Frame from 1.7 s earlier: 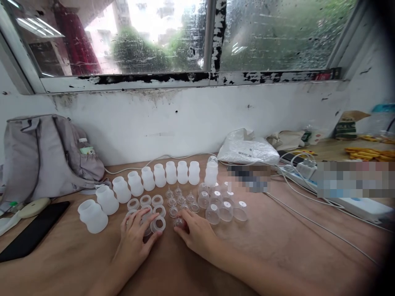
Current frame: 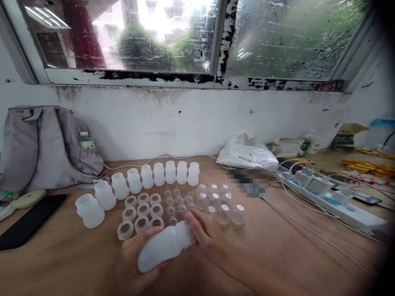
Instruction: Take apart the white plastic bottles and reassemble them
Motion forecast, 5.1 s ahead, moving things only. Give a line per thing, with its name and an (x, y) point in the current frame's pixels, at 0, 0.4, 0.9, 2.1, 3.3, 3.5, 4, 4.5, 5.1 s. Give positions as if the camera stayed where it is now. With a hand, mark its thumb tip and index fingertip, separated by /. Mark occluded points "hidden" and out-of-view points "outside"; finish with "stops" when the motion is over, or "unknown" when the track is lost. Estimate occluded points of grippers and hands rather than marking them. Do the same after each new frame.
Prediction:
white plastic baby bottle: (164, 246) (163, 249) (166, 255) (161, 237) (163, 235) (163, 235) (162, 234) (160, 246) (161, 242)
clear plastic bottle cap: (191, 230) (191, 239) (196, 244) (196, 219) (203, 201) stops
left hand: (161, 260)/(162, 231) (157, 249)/(165, 247) (159, 244)/(172, 254) (145, 238)/(162, 242) (149, 239)/(163, 231) (148, 238)/(163, 231) (150, 237)/(162, 228) (152, 253)/(155, 234) (160, 254)/(158, 233)
right hand: (187, 217)/(193, 233) (193, 217)/(204, 238) (203, 227)/(199, 242) (197, 195)/(206, 219) (206, 192)/(201, 189) (200, 204)/(194, 201) (180, 222)/(178, 226) (177, 240)/(175, 234) (186, 213)/(194, 229)

